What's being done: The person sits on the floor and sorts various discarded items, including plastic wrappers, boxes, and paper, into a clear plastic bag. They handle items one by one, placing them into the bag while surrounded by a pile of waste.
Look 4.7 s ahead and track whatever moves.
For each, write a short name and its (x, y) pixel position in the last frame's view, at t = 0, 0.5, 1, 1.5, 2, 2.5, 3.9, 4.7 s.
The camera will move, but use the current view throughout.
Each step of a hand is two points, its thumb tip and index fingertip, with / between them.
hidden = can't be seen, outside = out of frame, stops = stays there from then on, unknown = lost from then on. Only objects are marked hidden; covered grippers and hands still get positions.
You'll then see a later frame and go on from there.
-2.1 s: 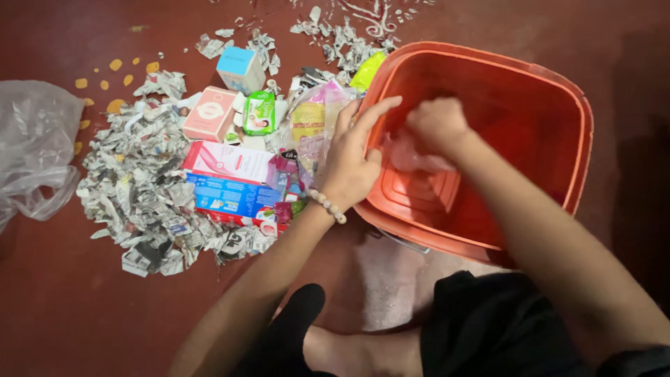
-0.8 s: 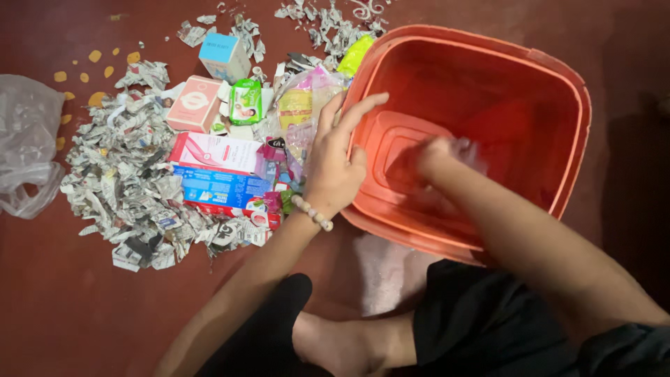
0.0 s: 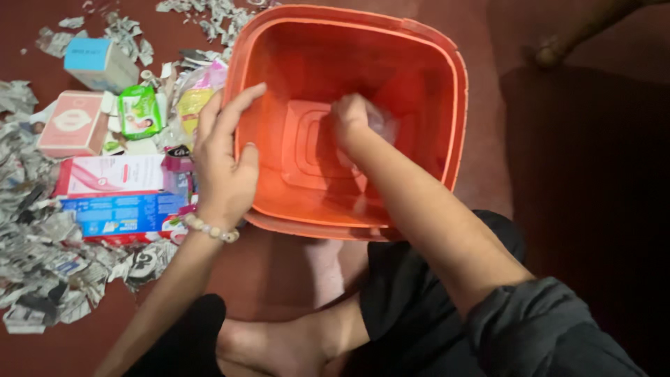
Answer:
orange plastic bin: (343, 124) (343, 122) (348, 121) (352, 120) (333, 127) (313, 137) (298, 144) (305, 138)
clear plastic bag: (375, 128) (316, 178) (348, 113) (333, 133) (334, 181) (342, 179) (364, 165) (331, 159)
left hand: (246, 147)/(255, 92) (243, 148)/(251, 89) (249, 150)/(255, 92) (240, 151)/(249, 88) (240, 158)/(246, 102) (246, 157)/(243, 101) stops
right hand: (349, 132)/(350, 127) (308, 172)/(305, 164) (311, 117)/(303, 96) (323, 141)/(308, 113) (295, 175)/(292, 157) (301, 176)/(294, 158) (326, 179)/(314, 166) (300, 158)/(281, 123)

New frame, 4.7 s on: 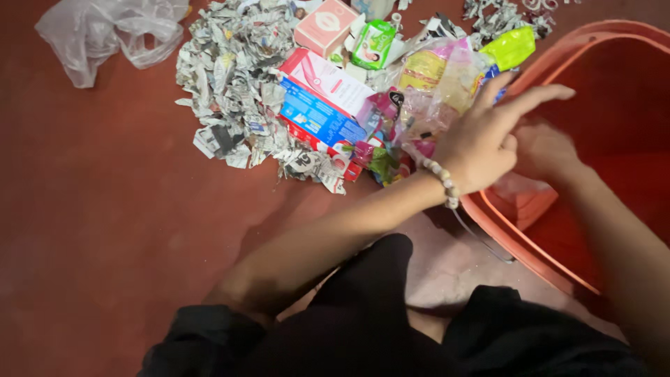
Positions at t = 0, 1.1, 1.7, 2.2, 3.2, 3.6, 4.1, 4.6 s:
orange plastic bin: (591, 162) (594, 167) (601, 165) (604, 167) (616, 163) (619, 167) (617, 166) (621, 154)
clear plastic bag: (520, 186) (538, 214) (535, 212) (521, 197) (532, 176) (533, 213) (539, 213) (562, 190)
left hand: (495, 137)/(565, 91) (495, 137)/(564, 87) (496, 136)/(565, 88) (499, 133)/(566, 85) (493, 133)/(564, 82) (502, 133)/(578, 85) (500, 135)/(571, 88) (524, 105)/(585, 66)
right hand: (492, 166)/(496, 124) (508, 202)/(504, 178) (510, 194)/(508, 174) (501, 172)/(507, 130) (512, 150)/(506, 136) (500, 189)/(486, 171) (510, 205)/(488, 182) (545, 176)/(543, 158)

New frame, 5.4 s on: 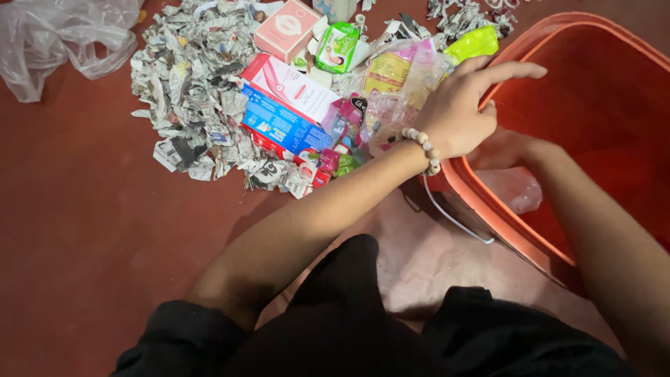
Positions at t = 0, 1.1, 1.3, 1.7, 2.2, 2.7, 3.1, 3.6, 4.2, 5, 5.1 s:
orange plastic bin: (571, 152) (568, 147) (570, 146) (572, 154) (571, 154) (578, 154) (564, 159) (566, 164) (577, 173) (587, 170) (592, 174)
clear plastic bag: (511, 188) (506, 181) (517, 188) (502, 179) (501, 174) (506, 194) (493, 183) (515, 149) (503, 211) (514, 219) (507, 224)
left hand: (483, 108)/(536, 67) (482, 106)/(534, 71) (482, 107)/(533, 72) (481, 111)/(533, 77) (484, 109)/(537, 74) (474, 117)/(533, 72) (448, 179)/(492, 125) (491, 220)/(504, 181) (460, 261)/(447, 201) (479, 263)/(460, 205) (473, 263)/(455, 207)
right hand: (469, 165)/(456, 146) (477, 149)/(485, 139) (491, 164)/(490, 151) (477, 146)/(476, 129) (498, 137)/(498, 122) (477, 186)/(463, 158) (474, 164)/(459, 144) (459, 169)/(452, 155) (484, 220)/(481, 172) (476, 205)/(489, 192) (467, 206)/(466, 193)

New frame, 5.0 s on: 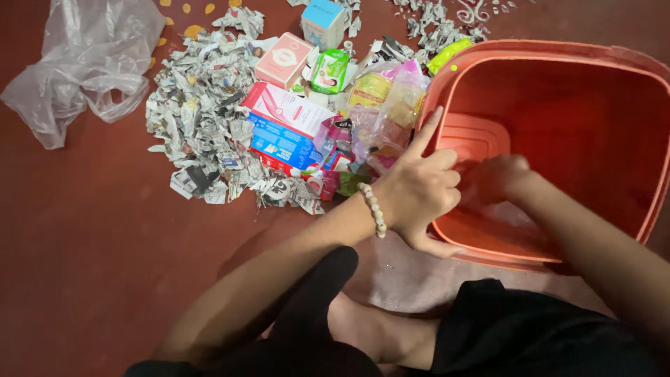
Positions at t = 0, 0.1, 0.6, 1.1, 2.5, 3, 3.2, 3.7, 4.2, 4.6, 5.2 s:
orange plastic bin: (542, 157) (548, 160) (548, 161) (538, 157) (517, 155) (527, 158) (532, 161) (538, 157) (545, 160) (546, 159) (561, 158)
clear plastic bag: (502, 212) (496, 217) (516, 141) (499, 211) (485, 194) (482, 185) (493, 204) (487, 184) (475, 193) (474, 196) (477, 200)
right hand: (464, 202)/(476, 189) (456, 203)/(455, 191) (481, 152)/(466, 126) (469, 210)/(461, 192) (463, 173)/(461, 158) (466, 162)/(459, 143) (465, 190)/(468, 177) (482, 154)/(481, 128) (452, 161)/(458, 148) (448, 172)/(448, 160) (451, 184)/(454, 171)

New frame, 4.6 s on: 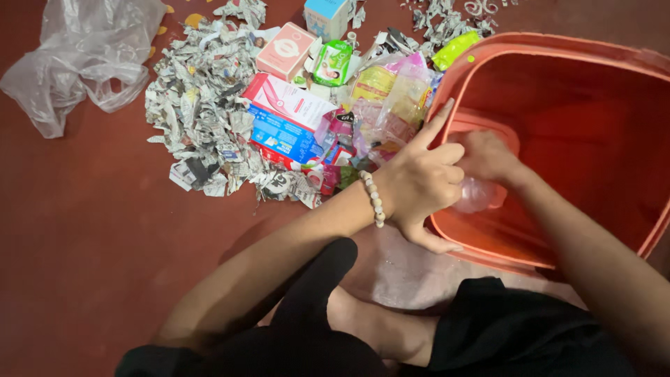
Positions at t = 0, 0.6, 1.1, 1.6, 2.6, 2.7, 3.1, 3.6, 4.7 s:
orange plastic bin: (548, 155) (588, 149) (614, 152) (619, 159) (620, 170) (607, 162) (596, 155) (588, 134) outside
clear plastic bag: (474, 193) (477, 196) (465, 185) (464, 177) (467, 186) (480, 141) (504, 210) (536, 214) outside
left hand: (445, 249)/(432, 196) (447, 244)/(439, 188) (455, 244)/(440, 196) (454, 245)/(438, 195) (450, 242)/(435, 189) (452, 232)/(435, 186) (456, 235)/(436, 180) (460, 225)/(436, 177) (407, 190)/(425, 148)
right hand: (448, 168)/(449, 156) (451, 181)/(455, 168) (454, 160)/(460, 152) (453, 159)/(468, 153) (450, 154)/(438, 136) (474, 142)/(462, 114) (480, 204)/(466, 196) (504, 203)/(486, 188) (654, 208)/outside

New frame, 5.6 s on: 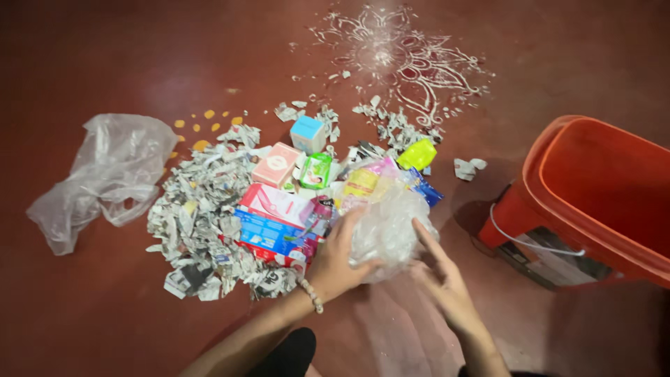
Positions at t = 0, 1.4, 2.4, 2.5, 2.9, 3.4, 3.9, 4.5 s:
clear plastic bag: (387, 225) (392, 205) (405, 165) (426, 167) (444, 206) (450, 210) (438, 194) (408, 194)
left hand: (382, 261)/(363, 206) (383, 276)/(349, 200) (348, 209)/(341, 190) (363, 211)/(347, 180) (381, 206)/(383, 189) (391, 224)/(399, 221) (455, 311)/(454, 298) (385, 229)/(378, 188)
right hand: (412, 270)/(417, 226) (432, 262)/(426, 249) (465, 252)/(485, 216) (478, 250)/(510, 216) (470, 254)/(490, 243) (453, 195)/(470, 178) (385, 180)/(448, 140) (400, 198)/(445, 166)

